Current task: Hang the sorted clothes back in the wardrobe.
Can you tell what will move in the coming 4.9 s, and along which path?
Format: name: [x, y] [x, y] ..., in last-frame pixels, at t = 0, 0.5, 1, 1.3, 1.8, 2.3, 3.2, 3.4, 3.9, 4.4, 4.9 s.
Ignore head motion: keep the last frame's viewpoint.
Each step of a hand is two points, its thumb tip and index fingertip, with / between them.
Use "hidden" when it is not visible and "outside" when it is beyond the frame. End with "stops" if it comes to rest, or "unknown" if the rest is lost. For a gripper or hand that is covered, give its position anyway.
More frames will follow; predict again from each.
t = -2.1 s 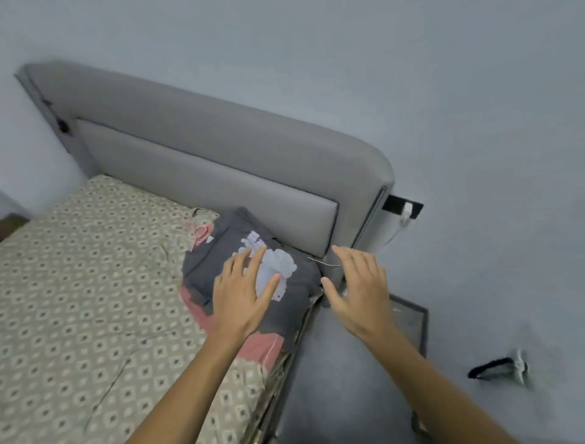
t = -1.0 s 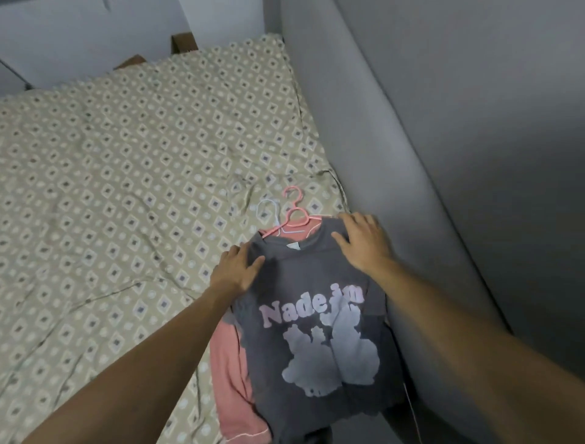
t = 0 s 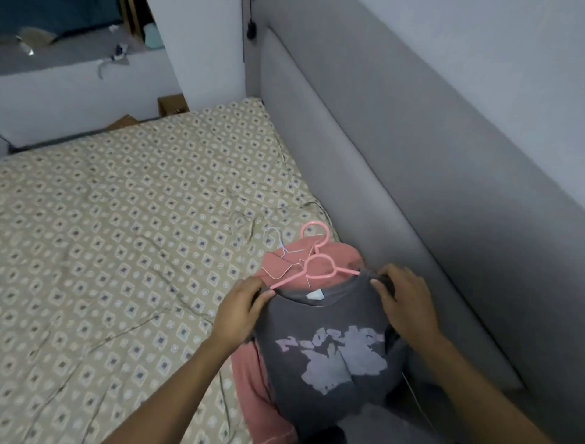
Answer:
gray printed sweatshirt on pink hanger: [329, 352] outside hidden hidden hidden hidden hidden hidden hidden hidden hidden
left hand: [271, 288]/[264, 300] outside/[324, 438] unknown
right hand: [376, 282]/[385, 287] outside unknown

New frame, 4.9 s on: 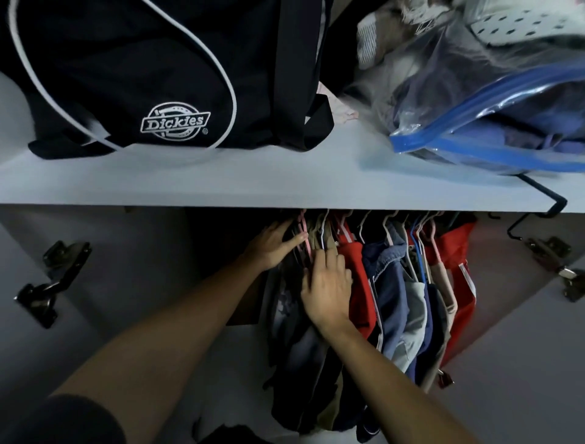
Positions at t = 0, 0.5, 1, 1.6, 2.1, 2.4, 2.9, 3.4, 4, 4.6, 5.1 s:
left hand: [307, 231]/[296, 217] [288, 294]/[265, 272] unknown
right hand: [308, 277]/[316, 264] [323, 324]/[328, 298] outside unknown

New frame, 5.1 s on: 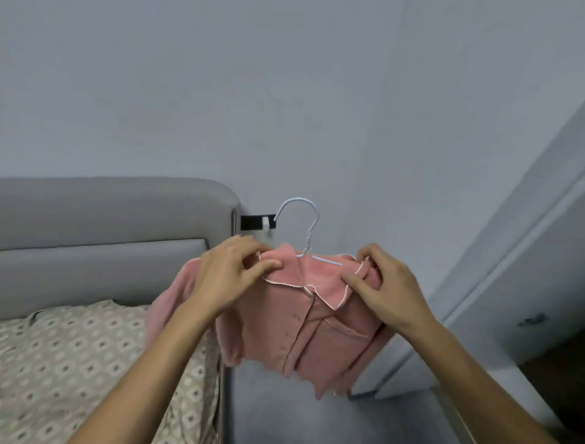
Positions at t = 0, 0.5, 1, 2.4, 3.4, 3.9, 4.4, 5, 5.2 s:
pink pajama shirt on white hanger: [292, 325] [488, 431] outside outside outside outside outside outside outside
left hand: [279, 261]/[270, 256] [534, 358]/[508, 342] outside outside outside outside outside outside outside
right hand: [344, 275]/[359, 267] outside outside outside outside outside outside outside outside

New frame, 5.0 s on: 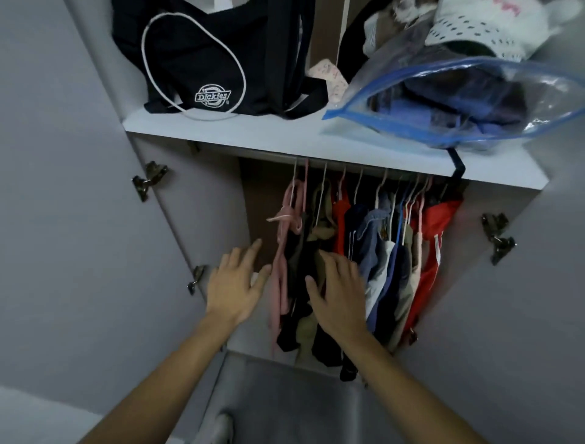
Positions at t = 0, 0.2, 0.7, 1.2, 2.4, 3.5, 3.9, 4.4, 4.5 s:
left hand: [267, 264]/[257, 242] [244, 288]/[233, 259] [56, 422]/[51, 364] outside unknown
right hand: [312, 276]/[324, 255] [301, 288]/[313, 263] [138, 371]/[159, 324] outside unknown

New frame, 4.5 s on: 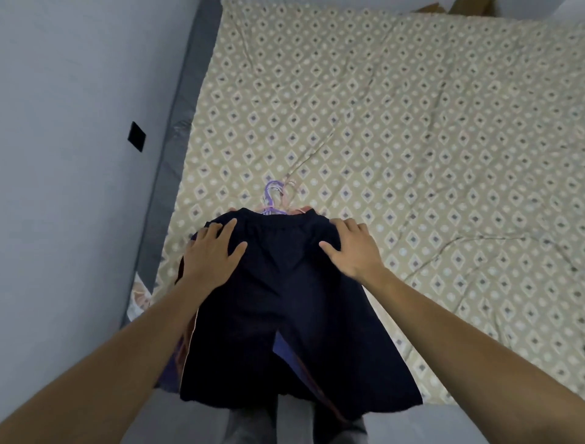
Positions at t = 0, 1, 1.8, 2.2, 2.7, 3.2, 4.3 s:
navy pants on pink hanger: [285, 302] [285, 302] outside hidden hidden hidden hidden
left hand: [242, 241]/[230, 219] [241, 223]/[231, 207] outside/[557, 322] unknown
right hand: [322, 242]/[333, 223] [326, 234]/[336, 238] outside unknown

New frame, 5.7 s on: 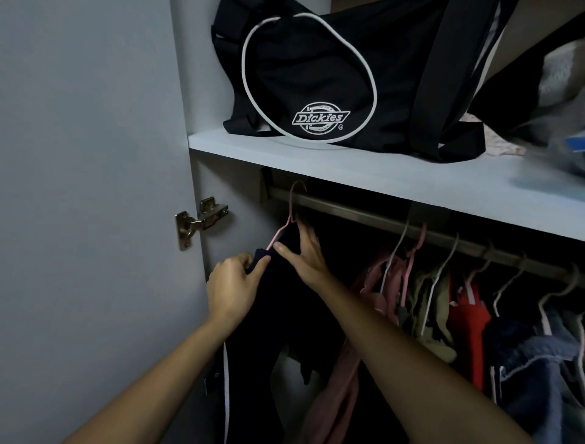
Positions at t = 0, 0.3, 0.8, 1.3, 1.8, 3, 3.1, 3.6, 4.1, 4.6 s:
navy pants on pink hanger: [265, 320] [262, 321] [259, 320] [224, 322] [224, 322] hidden hidden hidden hidden hidden
left hand: [265, 255]/[252, 280] [259, 260]/[248, 281] [252, 286]/[246, 263] [198, 344]/[186, 303] outside unknown
right hand: [274, 242]/[295, 217] [264, 248]/[287, 221] [264, 256]/[288, 227] [243, 323]/[258, 270] outside unknown

